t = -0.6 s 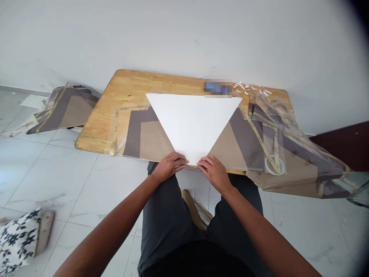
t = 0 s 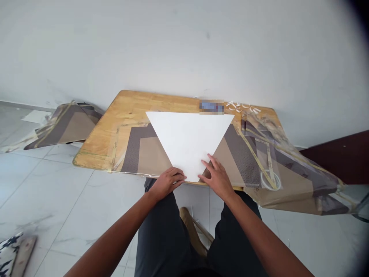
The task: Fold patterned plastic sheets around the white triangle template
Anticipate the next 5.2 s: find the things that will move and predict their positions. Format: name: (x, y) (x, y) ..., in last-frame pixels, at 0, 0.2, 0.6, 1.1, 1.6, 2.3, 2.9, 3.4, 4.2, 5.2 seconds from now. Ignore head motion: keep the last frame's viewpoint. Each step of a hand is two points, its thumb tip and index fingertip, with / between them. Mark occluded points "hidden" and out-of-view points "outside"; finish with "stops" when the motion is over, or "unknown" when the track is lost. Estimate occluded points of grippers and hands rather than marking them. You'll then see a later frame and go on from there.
brown patterned plastic sheet: (151, 154) (151, 154) (151, 154) (151, 154) (151, 154) (151, 154) (151, 155) (167, 128) (174, 139) (174, 136)
left hand: (183, 181)/(187, 180) (185, 181)/(187, 179) (181, 179)/(181, 163) (180, 180)/(180, 162) (179, 179)/(180, 161) (182, 179)/(182, 164) (140, 170)/(141, 176) (183, 142)/(184, 145) (192, 153)/(195, 145) (192, 154)/(195, 145)
right hand: (200, 174)/(200, 161) (199, 175)/(200, 162) (198, 175)/(200, 163) (198, 175)/(199, 162) (199, 175)/(199, 162) (187, 175)/(188, 159) (188, 175)/(188, 157) (189, 174)/(192, 157) (189, 174)/(192, 158) (199, 149)/(196, 140)

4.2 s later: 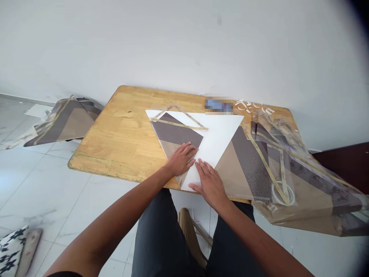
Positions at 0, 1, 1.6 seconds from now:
left hand: (195, 160)/(199, 150) (195, 160)/(199, 150) (175, 148)/(179, 144)
right hand: (191, 182)/(195, 164) (203, 155)/(200, 144) (191, 160)/(198, 144)

